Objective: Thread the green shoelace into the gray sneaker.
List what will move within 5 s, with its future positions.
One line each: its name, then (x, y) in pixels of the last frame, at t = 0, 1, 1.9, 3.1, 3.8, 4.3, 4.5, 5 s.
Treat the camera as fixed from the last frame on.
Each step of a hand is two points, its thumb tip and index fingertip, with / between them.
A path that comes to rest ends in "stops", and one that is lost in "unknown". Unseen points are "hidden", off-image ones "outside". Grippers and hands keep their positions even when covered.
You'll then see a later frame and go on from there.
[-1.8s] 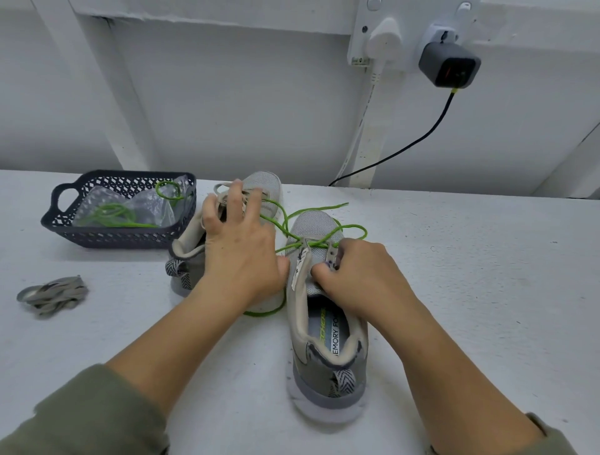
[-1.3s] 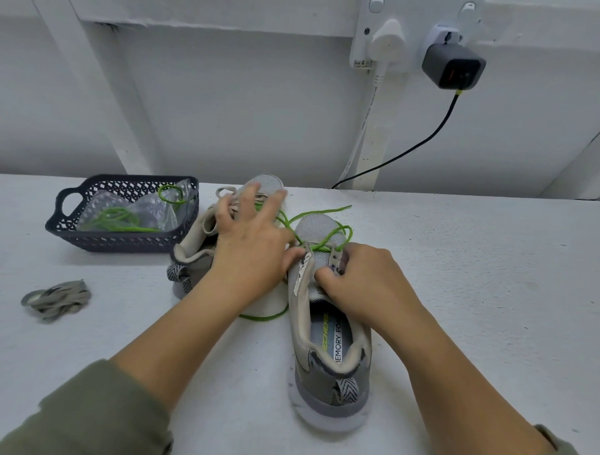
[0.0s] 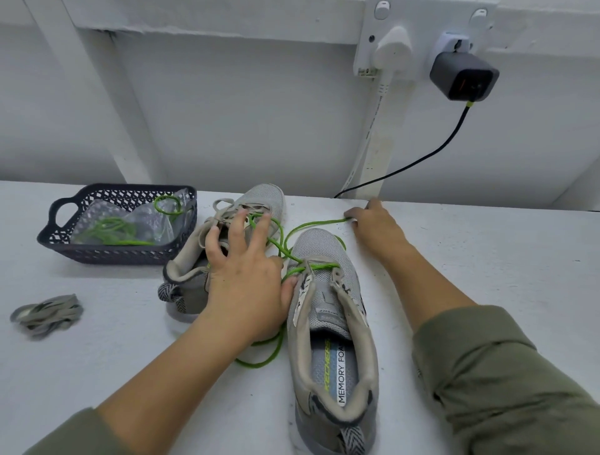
green shoelace: (302, 265) (305, 271) (326, 271) (329, 271) (322, 268) (318, 268) stops
left hand: (291, 279)/(269, 276) (309, 238)/(325, 256) (322, 261)/(321, 267) (335, 267)/(332, 271) (339, 265)/(333, 263) (319, 278)/(308, 250) (322, 280)/(309, 247) (320, 282)/(288, 268)
right hand: (357, 220)/(348, 212) (335, 249)/(353, 243) (330, 288)/(344, 276) (355, 276)/(347, 290) (345, 265)/(345, 273) (365, 272)/(362, 245) (386, 284)/(381, 288) (408, 296)/(401, 298)

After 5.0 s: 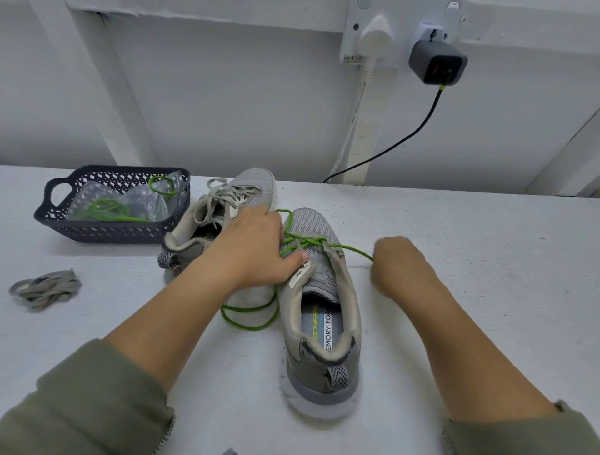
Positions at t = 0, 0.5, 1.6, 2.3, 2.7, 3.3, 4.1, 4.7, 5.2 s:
green shoelace: (305, 241) (304, 241) (309, 244) (309, 244) (323, 242) (313, 238) (323, 239) (317, 239) (307, 238)
left hand: (308, 252)/(279, 242) (309, 249)/(272, 254) (309, 249)/(274, 254) (309, 249)/(272, 256) (324, 230)/(320, 215) (297, 196)/(293, 192) (328, 228)/(330, 209) (317, 210)/(312, 211) (281, 216)/(283, 219)
right hand: (389, 267)/(383, 270) (333, 243)/(330, 235) (342, 246)/(337, 244) (334, 242)/(333, 235) (347, 202)/(351, 228) (354, 203)/(354, 233) (351, 208)/(350, 236) (339, 212)/(344, 238) (347, 213)/(329, 209)

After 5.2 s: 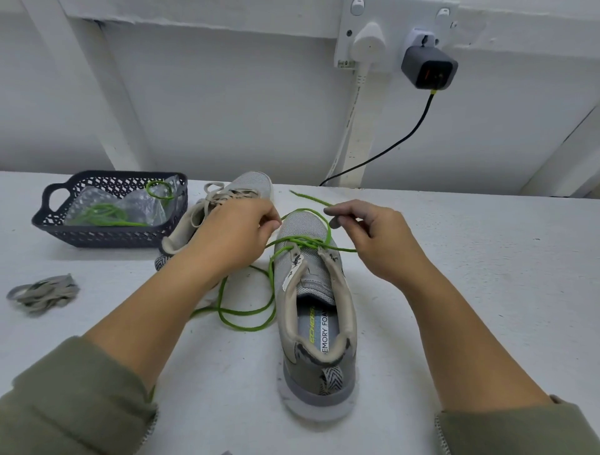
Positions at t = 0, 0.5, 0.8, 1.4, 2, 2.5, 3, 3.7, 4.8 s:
green shoelace: (304, 241) (306, 242) (306, 241) (304, 240) (313, 243) (307, 243) (300, 245) stops
left hand: (277, 220)/(279, 222) (279, 240)/(275, 250) (287, 240)/(279, 249) (266, 242)/(267, 254) (273, 241)/(274, 221) (294, 239)/(285, 257) (283, 257)/(283, 264) (275, 261)/(292, 262) (259, 263)/(251, 254)
right hand: (343, 215)/(325, 212) (344, 240)/(346, 260) (379, 218)/(372, 219) (327, 216)/(334, 231) (347, 241)/(364, 241) (339, 217)/(332, 229) (311, 232)/(308, 234) (304, 252)/(299, 254) (330, 259)/(321, 255)

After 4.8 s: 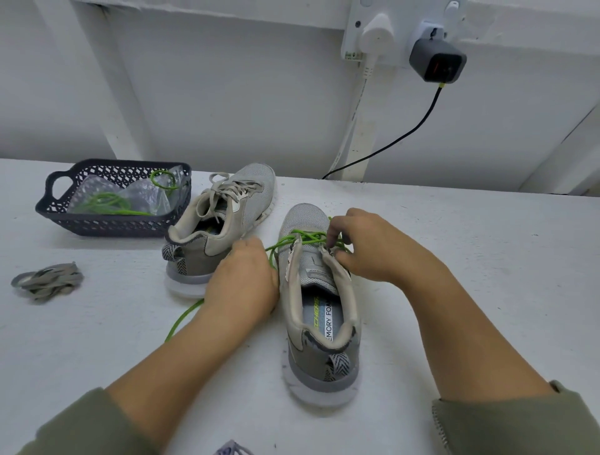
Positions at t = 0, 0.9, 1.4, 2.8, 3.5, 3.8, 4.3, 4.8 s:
left hand: (264, 254)/(256, 245) (266, 264)/(253, 258) (280, 245)/(271, 233) (294, 236)/(298, 232) (265, 260)/(255, 266) (280, 251)/(264, 256) (287, 243)/(283, 249) (280, 234)/(266, 241)
right hand: (334, 250)/(326, 247) (329, 247)/(307, 249) (328, 250)/(307, 249) (329, 250)/(309, 248) stops

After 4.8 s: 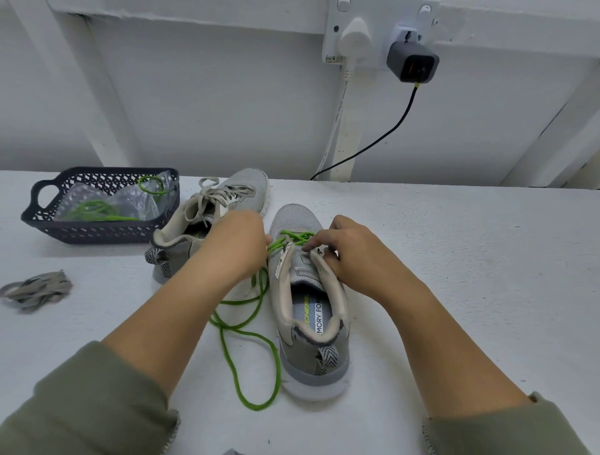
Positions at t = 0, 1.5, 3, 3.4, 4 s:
left hand: (268, 234)/(255, 242) (268, 192)/(267, 210) (268, 185)/(287, 193) (285, 207)/(292, 199) (259, 212)/(255, 182)
right hand: (320, 246)/(300, 244) (309, 225)/(304, 182) (341, 221)/(311, 216) (308, 228)/(302, 198) (318, 203)/(305, 213)

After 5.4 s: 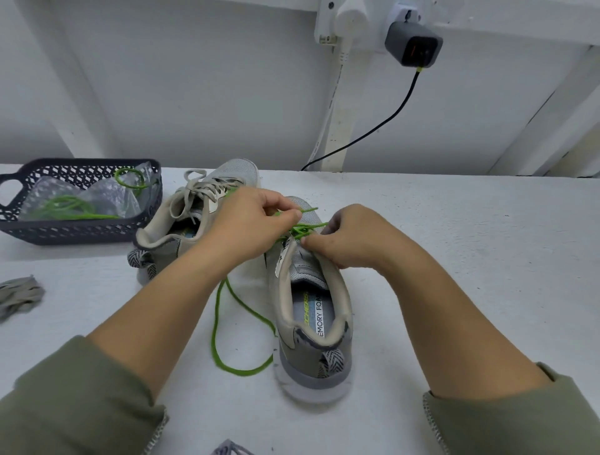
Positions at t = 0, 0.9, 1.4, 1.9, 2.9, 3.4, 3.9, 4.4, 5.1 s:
left hand: (302, 209)/(301, 214) (313, 234)/(306, 243) (298, 239)/(297, 229) (291, 242)/(289, 209) (290, 245)/(273, 213) (288, 246)/(291, 213) (289, 245)/(287, 207) stops
right hand: (302, 238)/(324, 245) (329, 238)/(326, 252) (348, 239)/(345, 248) (368, 251)/(366, 256) (331, 206)/(344, 232) (322, 242)/(319, 242) (335, 244)/(337, 250) (370, 250)/(367, 252) (350, 233)/(349, 235)

